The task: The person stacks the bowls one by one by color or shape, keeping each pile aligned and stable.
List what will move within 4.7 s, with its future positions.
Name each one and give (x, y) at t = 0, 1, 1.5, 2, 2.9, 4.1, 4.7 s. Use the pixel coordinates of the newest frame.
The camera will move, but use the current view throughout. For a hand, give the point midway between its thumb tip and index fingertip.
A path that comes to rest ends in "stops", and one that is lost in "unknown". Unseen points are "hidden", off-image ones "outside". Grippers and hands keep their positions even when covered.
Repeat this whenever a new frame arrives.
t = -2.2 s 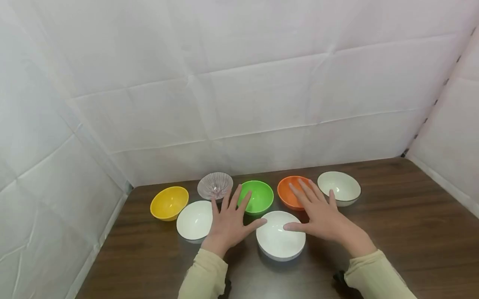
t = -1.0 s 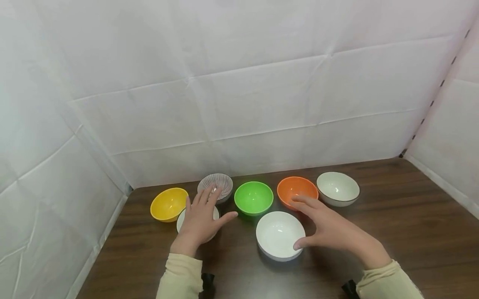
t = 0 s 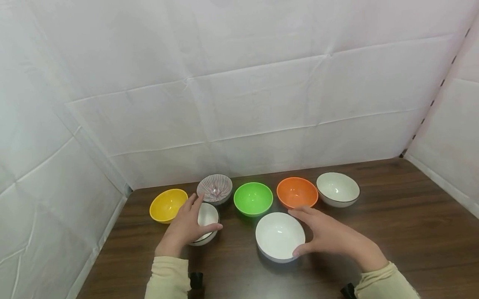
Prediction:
white bowl with dark rim: (200, 225) (200, 225) (203, 226) (204, 226) (207, 228) (221, 225) (233, 226)
left hand: (215, 207) (203, 210) (194, 211) (193, 211) (197, 211) (211, 204) (223, 204)

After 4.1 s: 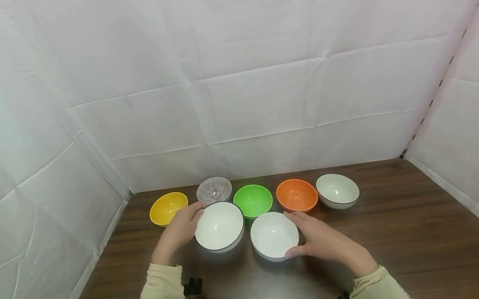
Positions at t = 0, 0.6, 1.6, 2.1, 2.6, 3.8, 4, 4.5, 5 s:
white bowl with dark rim: (219, 227) (232, 227) (250, 226) (262, 228) (268, 229) (274, 230) stops
plain white bowl: (275, 237) (275, 237) (281, 239) (289, 243) (283, 256) (275, 258) stops
left hand: (210, 207) (222, 206) (238, 206) (248, 208) (252, 209) (264, 227) stops

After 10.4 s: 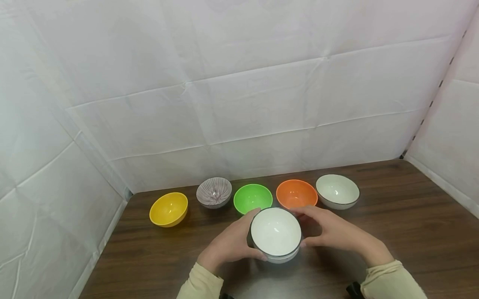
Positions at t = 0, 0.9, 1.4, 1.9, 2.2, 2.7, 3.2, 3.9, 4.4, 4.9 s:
right hand: (294, 224) (296, 223) (298, 221) (299, 220) (300, 219) (301, 216) (304, 213) (308, 208) (311, 203) (314, 200)

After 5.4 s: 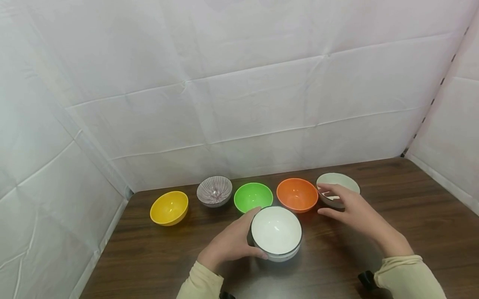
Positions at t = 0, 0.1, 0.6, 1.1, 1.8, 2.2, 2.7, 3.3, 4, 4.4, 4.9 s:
right hand: (317, 196) (317, 195) (322, 190) (325, 189) (328, 188) (331, 186) (332, 186) (335, 186) (339, 188) (343, 187) (345, 187)

